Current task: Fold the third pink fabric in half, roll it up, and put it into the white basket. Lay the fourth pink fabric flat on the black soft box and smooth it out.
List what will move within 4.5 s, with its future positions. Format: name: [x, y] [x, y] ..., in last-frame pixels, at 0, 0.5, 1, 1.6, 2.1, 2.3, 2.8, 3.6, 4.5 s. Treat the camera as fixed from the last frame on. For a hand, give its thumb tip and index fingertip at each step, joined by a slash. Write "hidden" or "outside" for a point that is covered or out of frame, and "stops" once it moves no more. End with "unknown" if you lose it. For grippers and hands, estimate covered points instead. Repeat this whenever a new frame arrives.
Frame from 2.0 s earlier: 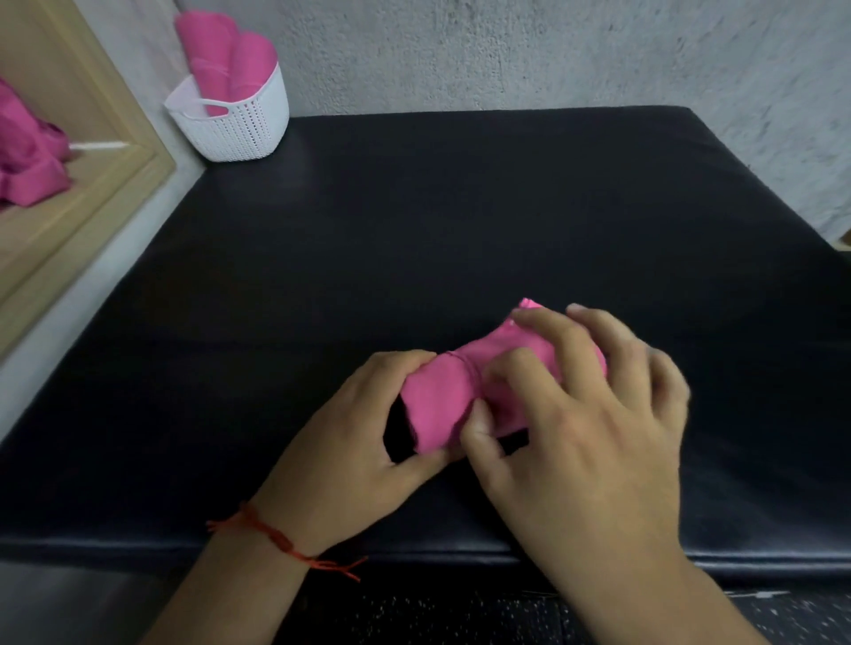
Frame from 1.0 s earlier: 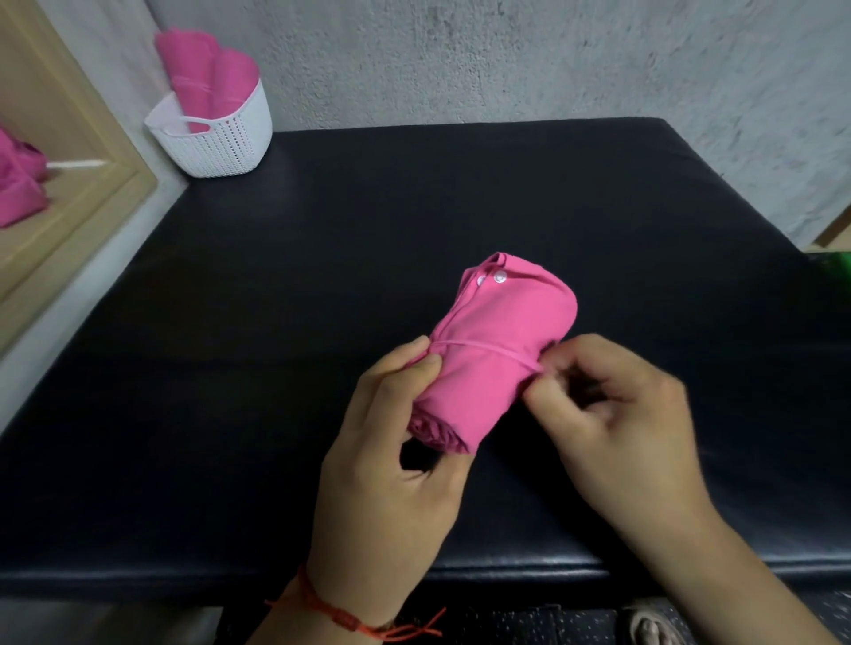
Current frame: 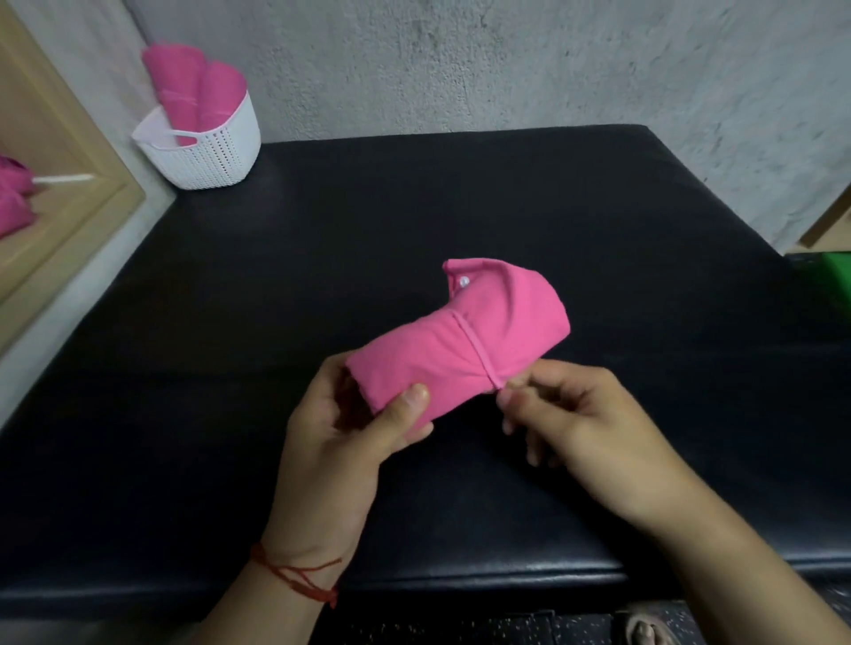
rolled pink fabric: [465, 343] [480, 391] [471, 400] [452, 392] [445, 416] [435, 408] [312, 358] [161, 26] [131, 95]
left hand: [428, 391]/[393, 357] [441, 445]/[421, 384] [412, 368]/[430, 380] [398, 361]/[394, 357] [341, 375]/[344, 346] [327, 366]/[325, 332] outside/[65, 341] outside outside
right hand: [507, 396]/[497, 400] [529, 355]/[531, 319] [554, 326]/[538, 387] [496, 357]/[491, 355] [503, 365]/[482, 357] [495, 359]/[462, 353] [303, 287]/[239, 281] outside/[46, 29] outside

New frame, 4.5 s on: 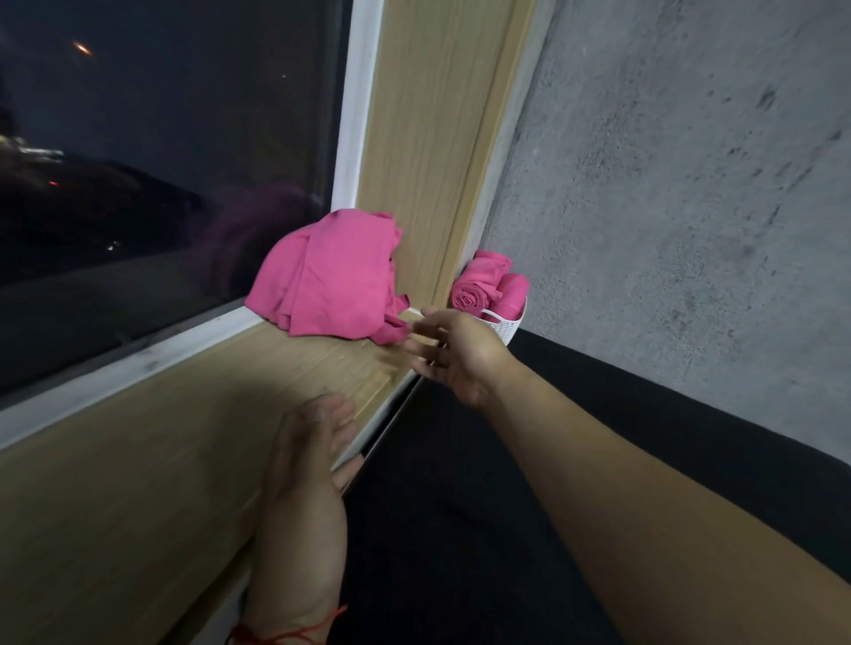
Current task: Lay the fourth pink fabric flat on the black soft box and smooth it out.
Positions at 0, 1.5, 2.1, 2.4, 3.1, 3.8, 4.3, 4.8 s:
loose pink fabric: [332, 279] [504, 453] [601, 526] [595, 574] [605, 600] [626, 622] [640, 643] [743, 632]
left hand: [311, 407]/[343, 394] [557, 525]/[517, 459] outside outside [608, 633]/[564, 547] outside/[648, 566] outside outside/[680, 626]
right hand: [420, 323]/[412, 318] [658, 527]/[652, 505] outside outside/[775, 611] outside outside [725, 566]/[729, 565] [753, 400]/[744, 405]

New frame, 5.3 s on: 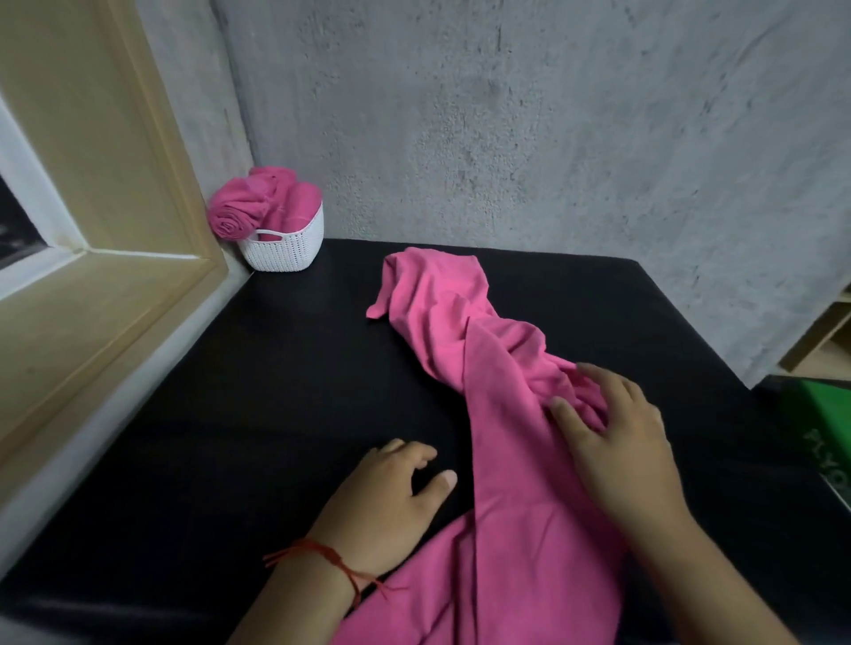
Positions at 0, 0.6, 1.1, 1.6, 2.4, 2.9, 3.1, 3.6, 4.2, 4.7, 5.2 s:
loose pink fabric: [519, 439] [531, 438] [489, 453] [504, 468] [532, 492] [510, 486] [514, 488] [517, 494] [489, 519] [492, 531] [492, 518]
left hand: [453, 469]/[441, 439] [433, 457]/[439, 444] [308, 435]/[279, 414] [399, 491]/[354, 445] [328, 473]/[324, 420] [322, 467]/[320, 413] [311, 467]/[312, 416] [329, 458]/[296, 433] [287, 479]/[261, 430] [284, 529]/[255, 472] [296, 468]/[272, 477]
right hand: [554, 403]/[572, 370] [668, 427]/[653, 415] [693, 416]/[689, 398] [631, 522]/[677, 444] [839, 507]/[829, 436] [690, 453]/[686, 438] [751, 430]/[744, 428] [722, 486]/[720, 451] outside/[755, 524] [820, 597]/[762, 549] [729, 478]/[707, 474]

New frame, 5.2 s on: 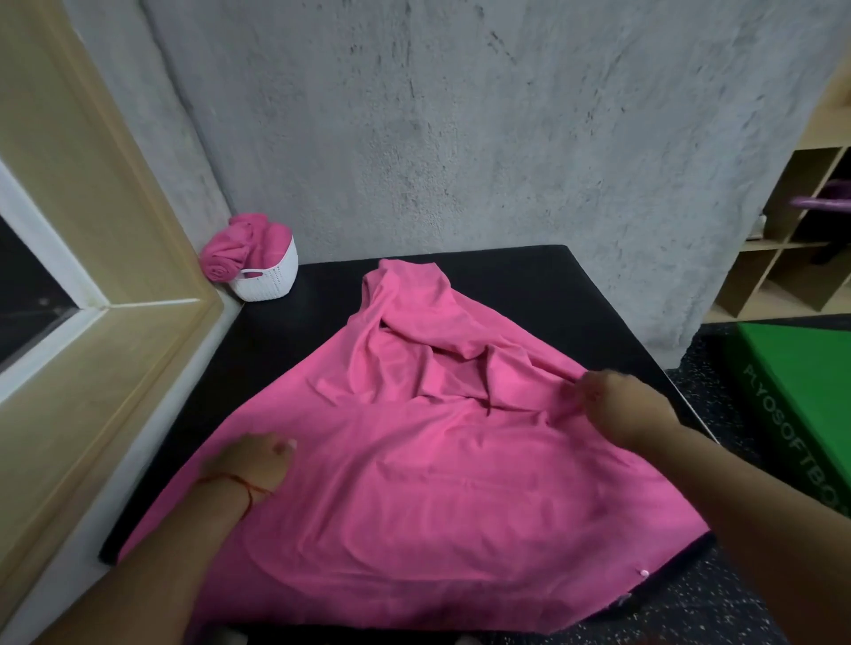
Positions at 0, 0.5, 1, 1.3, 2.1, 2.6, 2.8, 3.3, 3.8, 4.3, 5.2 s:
loose pink fabric: [432, 452] [422, 397] [402, 371] [404, 371] [416, 386] [422, 382] [423, 382] [432, 384] [436, 392] [458, 407] [450, 414]
left hand: [293, 439]/[278, 451] [374, 309]/[357, 310] [307, 315]/[302, 317] [351, 296]/[343, 286] [399, 329]/[394, 322] [373, 314]/[370, 327] [357, 318]/[357, 323] [358, 330]/[340, 321] [363, 336]/[349, 323] [390, 387]/[371, 369] [351, 303]/[345, 308]
right hand: [587, 400]/[579, 401] [453, 311]/[466, 304] [476, 297]/[481, 301] [433, 322]/[416, 309] [452, 314]/[465, 317] [487, 305]/[485, 306] [509, 316]/[487, 306] [516, 314]/[529, 290] [510, 317]/[517, 289] [555, 363]/[564, 340] [543, 359]/[560, 341]

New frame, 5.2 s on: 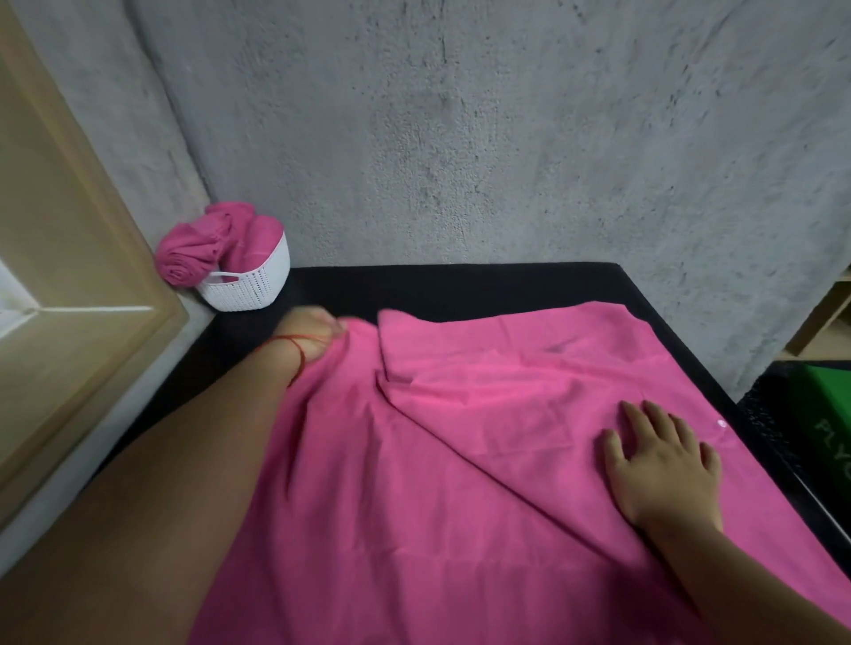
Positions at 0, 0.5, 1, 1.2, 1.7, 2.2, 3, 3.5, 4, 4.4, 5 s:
loose pink fabric: [472, 499] [466, 500] [466, 494] [467, 486] [441, 450] [453, 441] [458, 452] [460, 436] [456, 406] [447, 396] [463, 416]
left hand: [346, 328]/[338, 334] [266, 382]/[258, 353] [278, 375]/[260, 360] [275, 374]/[261, 361] [300, 345]/[273, 342] [333, 346]/[302, 321] [342, 366]/[308, 370] [330, 340]/[329, 332] [350, 297]/[338, 289] [358, 307]/[340, 299] [276, 358]/[261, 344]
right hand: [611, 432]/[631, 403] [611, 433]/[631, 404] [612, 421]/[636, 392] [629, 407]/[644, 407] [634, 340]/[640, 348] [618, 310]/[621, 293] [579, 331]/[603, 333] [598, 321]/[608, 314] [565, 275]/[575, 269] [564, 276]/[573, 280] [612, 340]/[629, 326]

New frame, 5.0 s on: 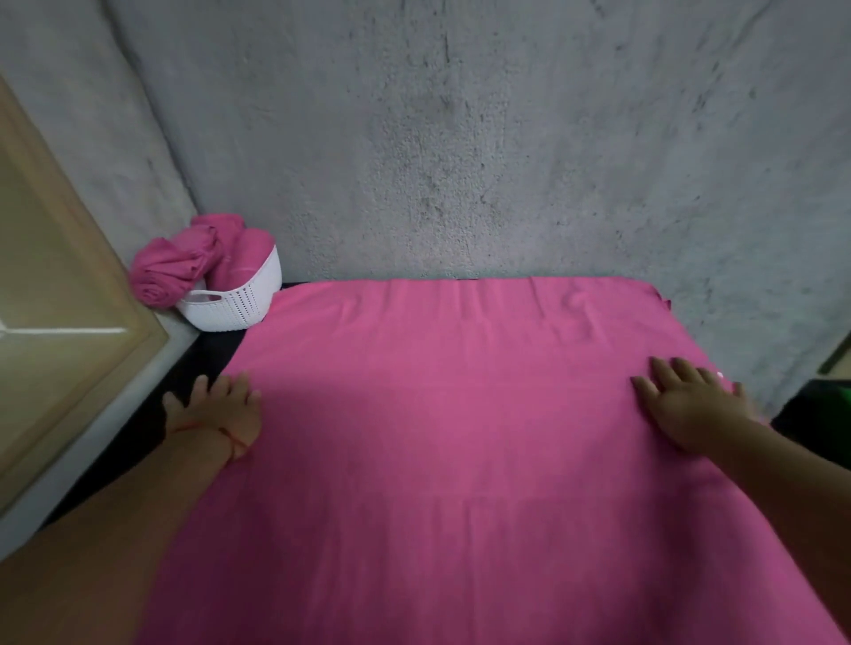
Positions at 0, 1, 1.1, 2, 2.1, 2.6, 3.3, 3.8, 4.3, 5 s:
loose pink fabric: [465, 459] [480, 603] [486, 622] outside outside [469, 644] [477, 616] [481, 641] outside outside
left hand: [255, 388]/[241, 371] outside/[222, 607] outside/[229, 610] outside outside outside outside outside outside outside
right hand: [640, 374]/[657, 356] outside/[695, 613] outside/[753, 634] outside outside outside outside unknown

